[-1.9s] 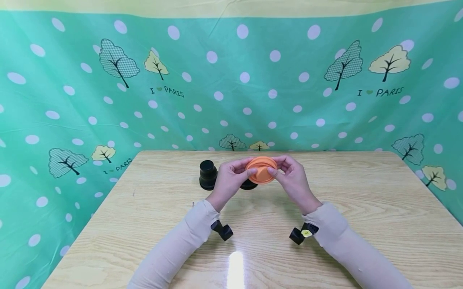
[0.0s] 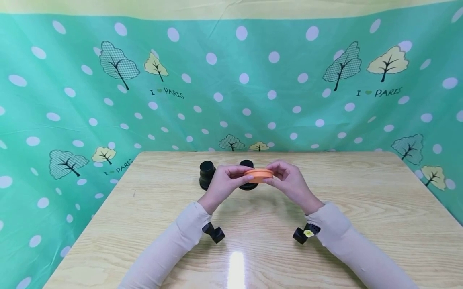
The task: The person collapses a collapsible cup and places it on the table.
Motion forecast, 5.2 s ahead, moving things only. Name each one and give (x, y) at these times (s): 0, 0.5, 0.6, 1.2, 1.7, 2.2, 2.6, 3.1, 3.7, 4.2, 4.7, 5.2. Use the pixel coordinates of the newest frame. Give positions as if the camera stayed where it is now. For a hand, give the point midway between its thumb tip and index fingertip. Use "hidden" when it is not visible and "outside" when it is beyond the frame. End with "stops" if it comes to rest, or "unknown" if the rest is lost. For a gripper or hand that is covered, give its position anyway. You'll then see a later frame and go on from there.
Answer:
orange collapsible cup: (258, 175) (253, 174) (253, 175) (258, 172) (258, 178) (258, 184) (263, 178) (279, 172) (284, 176) (285, 178) (287, 181) (285, 183)
black collapsible cup: (247, 177) (247, 177) (247, 177) (247, 177) (247, 177) (247, 177) (247, 177) (247, 177) (247, 177) (247, 177) (244, 178) (239, 183)
left hand: (251, 174) (251, 173) (251, 174) (251, 169) (254, 173) (255, 174) (253, 171) (243, 162) (246, 161) (248, 164) (250, 165) (249, 169)
right hand: (261, 175) (261, 168) (261, 170) (262, 168) (263, 172) (263, 174) (267, 173) (281, 170) (287, 175) (289, 178) (290, 179) (286, 172)

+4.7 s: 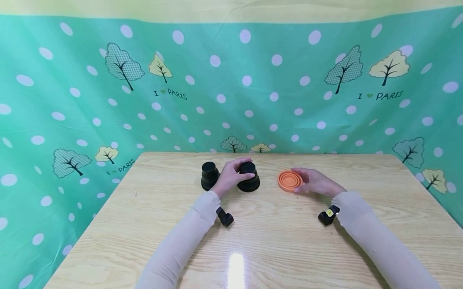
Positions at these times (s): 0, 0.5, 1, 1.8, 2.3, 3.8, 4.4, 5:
black collapsible cup: (248, 177) (247, 180) (248, 182) (251, 183) (255, 181) (256, 188) stops
left hand: (251, 166) (251, 170) (253, 174) (257, 180) (256, 179) (254, 176) (252, 174) (253, 170)
right hand: (291, 181) (288, 173) (267, 175) (260, 179) (265, 175) (262, 177) (260, 176) (261, 173)

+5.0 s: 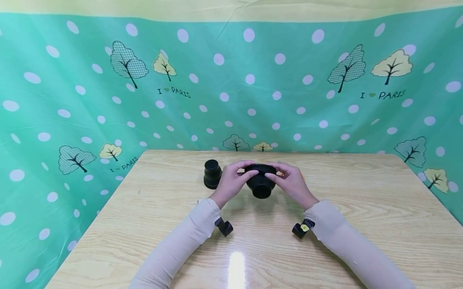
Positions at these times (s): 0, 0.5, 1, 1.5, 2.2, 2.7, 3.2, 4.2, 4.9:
black collapsible cup: (261, 181) (265, 175) (268, 172) (263, 171) (260, 183) (259, 177) (262, 175) (259, 181) (259, 176)
left hand: (255, 168) (253, 162) (255, 163) (256, 163) (258, 168) (250, 160) (254, 162) (257, 169) (251, 159)
right hand: (264, 171) (267, 165) (270, 163) (269, 165) (259, 175) (262, 170) (265, 167) (261, 172) (264, 169)

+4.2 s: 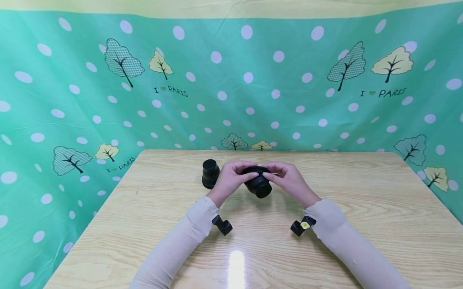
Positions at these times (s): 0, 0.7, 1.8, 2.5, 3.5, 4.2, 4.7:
black collapsible cup: (258, 181) (258, 177) (259, 180) (261, 179) (265, 170) stops
left hand: (256, 169) (250, 159) (254, 167) (254, 165) (255, 160) (258, 162) (253, 163)
right hand: (260, 172) (263, 169) (262, 169) (263, 168) (270, 160) stops

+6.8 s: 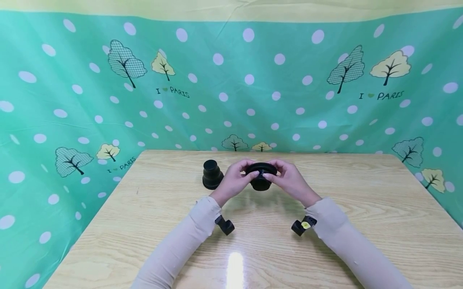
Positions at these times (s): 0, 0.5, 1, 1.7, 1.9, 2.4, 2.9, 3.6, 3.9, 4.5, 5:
left hand: (257, 170) (257, 169) (256, 160) (255, 159) (255, 161) (257, 164) (255, 162) (256, 164) (255, 163) (258, 166) (256, 162)
right hand: (261, 172) (262, 170) (266, 163) (266, 162) (265, 165) (259, 172) (263, 165) (263, 166) (263, 166) (260, 170) (266, 164)

